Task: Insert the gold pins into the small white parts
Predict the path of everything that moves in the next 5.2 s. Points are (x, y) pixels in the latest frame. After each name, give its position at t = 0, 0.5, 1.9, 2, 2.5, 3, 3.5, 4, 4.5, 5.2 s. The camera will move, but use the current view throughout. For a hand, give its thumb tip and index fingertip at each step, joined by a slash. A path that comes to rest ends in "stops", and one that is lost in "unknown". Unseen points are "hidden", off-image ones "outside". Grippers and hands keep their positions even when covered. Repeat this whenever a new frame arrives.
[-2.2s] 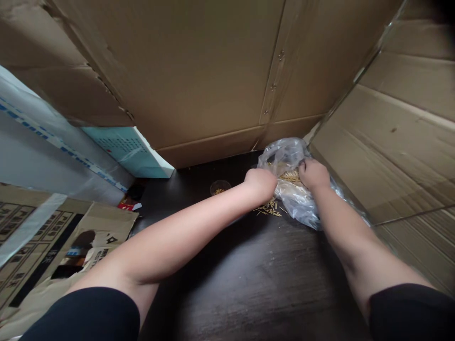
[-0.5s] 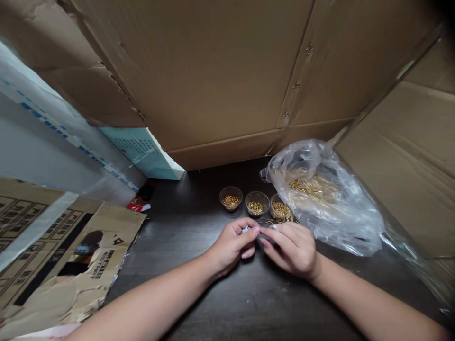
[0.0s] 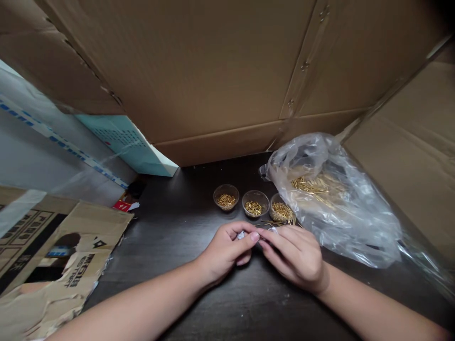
small white plastic part: (242, 235) (242, 236) (236, 238) (233, 236) (236, 242) (237, 244) (235, 244) (240, 245) hidden hidden
long thin gold pin: (267, 240) (263, 235) (253, 231) (253, 231) (256, 235) (256, 236) (255, 236) hidden hidden hidden
left hand: (260, 234)/(259, 238) (261, 236)/(261, 239) (253, 231)/(256, 240) (250, 229)/(253, 240) (252, 234)/(255, 243) (253, 236)/(256, 247) (252, 235)/(257, 244) (254, 239)/(256, 245) (251, 238)/(259, 242) (253, 238)/(249, 251)
right hand: (266, 242)/(259, 232) (269, 239)/(264, 236) (270, 241)/(254, 230) (269, 240)/(257, 229) (264, 239)/(257, 239) (262, 240)/(256, 241) (263, 240)/(255, 241) (262, 240)/(258, 246) (261, 239)/(256, 244) (260, 244)/(261, 254)

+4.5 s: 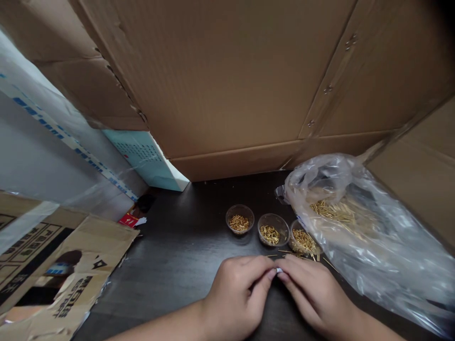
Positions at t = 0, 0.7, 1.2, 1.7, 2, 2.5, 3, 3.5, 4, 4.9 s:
small white plastic part: hidden hidden (255, 282) (254, 277) (256, 284) (260, 296) (254, 283) (255, 285) (255, 283) (257, 280)
small white plastic part: (279, 271) (278, 277) (277, 278) (277, 274) (283, 275) (292, 287) (294, 282) (299, 276) (286, 272) (286, 269)
left hand: (272, 274)/(281, 280) (274, 273)/(268, 290) (274, 274)/(269, 289) (272, 273)/(271, 280) (274, 279)/(277, 281) (283, 291)/(284, 289) (275, 278)/(276, 280) (277, 280)/(277, 282) (278, 277)/(277, 279) (277, 273)/(277, 277)
right hand: (284, 275)/(277, 281) (282, 283)/(283, 296) (282, 281)/(283, 296) (282, 278)/(282, 292) (286, 278)/(279, 278) (296, 286)/(283, 275) (299, 281)/(285, 264) (300, 278)/(291, 273) (291, 277)/(281, 272) (293, 275)/(279, 264)

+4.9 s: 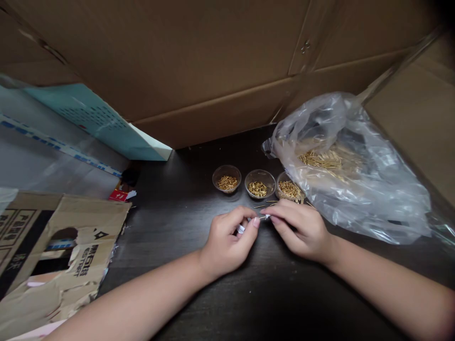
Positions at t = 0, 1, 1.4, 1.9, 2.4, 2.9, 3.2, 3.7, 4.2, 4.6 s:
left hand: (258, 221)/(259, 224) (257, 217)/(258, 213) (264, 186)/(264, 189) (261, 184)/(260, 186) (261, 188)/(263, 186) (261, 184)/(264, 184) (259, 194)/(260, 191) (263, 183)/(265, 184) (270, 245)/(270, 240) (268, 246)/(268, 243)
right hand: (273, 220)/(261, 214) (264, 220)/(266, 229) (259, 223)/(262, 230) (260, 224)/(262, 229) (264, 225)/(265, 230) (313, 227)/(302, 230) (306, 225)/(296, 228) (306, 217)/(296, 219) (280, 233)/(276, 240) (275, 234)/(273, 242)

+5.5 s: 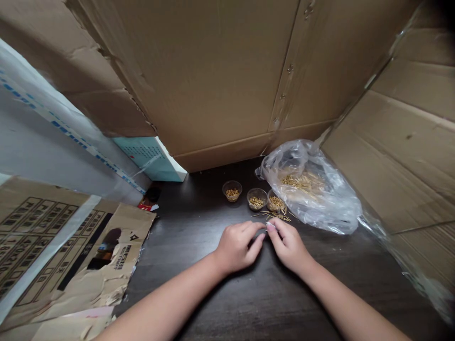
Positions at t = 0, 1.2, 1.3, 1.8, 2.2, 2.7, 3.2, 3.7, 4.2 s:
small white plastic part: hidden (265, 234) (266, 233) (268, 236) (262, 229) (260, 228) (259, 225) (260, 224) hidden
small white plastic part: hidden (277, 227) (276, 227) (274, 230) (266, 220) (270, 221) (271, 222) (269, 225) (267, 224)
left hand: (261, 236)/(265, 229) (270, 234)/(267, 233) (269, 234)/(267, 233) (266, 239)/(268, 238) (265, 231)/(262, 240) (262, 224)/(257, 235) (262, 221)/(255, 234) stops

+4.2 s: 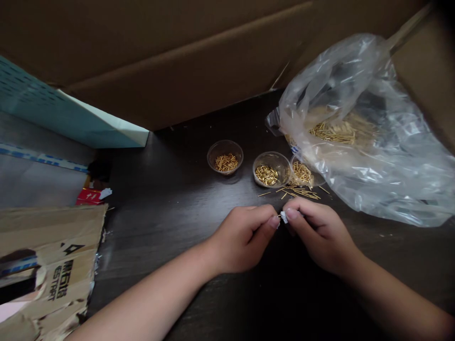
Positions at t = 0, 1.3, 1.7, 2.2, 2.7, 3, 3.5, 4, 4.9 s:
small white plastic part: hidden hidden hidden hidden hidden hidden (276, 224) (270, 216) (267, 208)
left hand: (280, 221)/(264, 238) (279, 220)/(267, 236) (281, 220)/(266, 237) (280, 223)/(268, 238) (274, 228)/(268, 245) (277, 229)/(267, 246) (276, 228)/(271, 241) (273, 220)/(274, 230) (268, 211)/(273, 219)
right hand: (286, 211)/(288, 227) (290, 216)/(291, 229) (289, 216)/(288, 227) (292, 224)/(286, 230) (290, 224)/(286, 234) (291, 224)/(284, 234) (285, 219)/(281, 228) (289, 219)/(281, 223) (285, 217)/(280, 218)

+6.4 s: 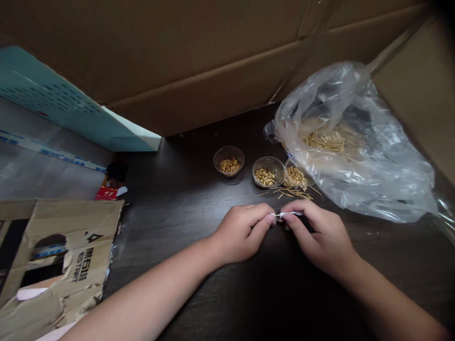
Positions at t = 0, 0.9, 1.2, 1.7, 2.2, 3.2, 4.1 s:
left hand: (274, 219)/(274, 228) (276, 220)/(269, 232) (276, 220)/(268, 233) (276, 220)/(271, 233) (276, 221)/(272, 233) (276, 222)/(266, 235) (274, 218)/(272, 229)
right hand: (285, 214)/(283, 217) (284, 219)/(284, 229) (285, 218)/(284, 228) (284, 218)/(283, 227) (284, 220)/(284, 229) (287, 222)/(285, 232) (284, 218)/(280, 224)

